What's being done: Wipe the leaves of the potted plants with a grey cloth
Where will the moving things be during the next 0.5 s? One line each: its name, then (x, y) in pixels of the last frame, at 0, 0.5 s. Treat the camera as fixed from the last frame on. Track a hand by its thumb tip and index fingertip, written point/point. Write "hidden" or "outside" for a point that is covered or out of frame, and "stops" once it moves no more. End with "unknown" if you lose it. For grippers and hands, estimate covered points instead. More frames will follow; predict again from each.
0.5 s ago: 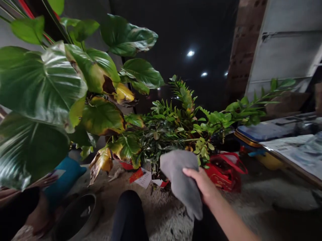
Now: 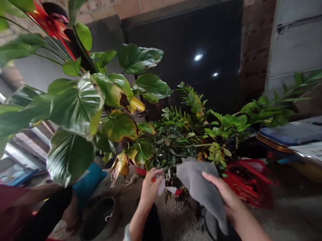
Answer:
grey cloth: (202, 187) (194, 191)

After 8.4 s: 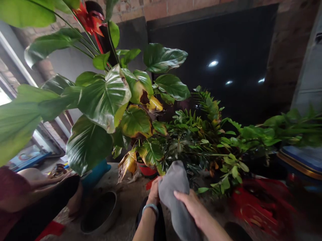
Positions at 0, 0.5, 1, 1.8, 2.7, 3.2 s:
grey cloth: (177, 196) (176, 194) (176, 189) (215, 205) (202, 196) (199, 174)
right hand: (174, 188)/(174, 188) (173, 184)/(171, 185) (173, 182)/(172, 182) (213, 191)/(209, 191) (203, 183)/(202, 184) (200, 176)/(201, 175)

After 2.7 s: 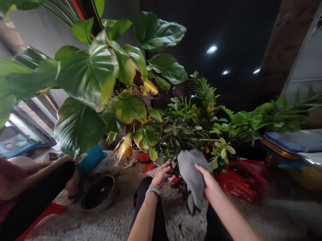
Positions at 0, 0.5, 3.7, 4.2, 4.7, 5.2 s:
grey cloth: (193, 174) (191, 156) (163, 144) (168, 148) (185, 167) (197, 176)
right hand: (194, 164)/(194, 165) (192, 158)/(193, 157) (163, 149)/(165, 147) (166, 157)/(167, 154) (186, 158)/(187, 157) (199, 166)/(199, 165)

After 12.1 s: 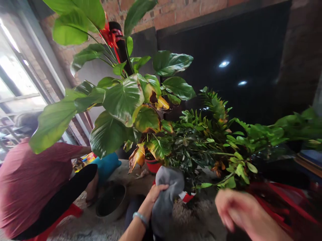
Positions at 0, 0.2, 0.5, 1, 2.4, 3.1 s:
grey cloth: (166, 196) (162, 192) (165, 181) (184, 179) (188, 147) (201, 182)
left hand: (169, 179)/(166, 179) (165, 184)/(166, 181) (167, 172)/(167, 170) (184, 169)/(184, 168) (189, 148)/(187, 145) (199, 173)/(199, 168)

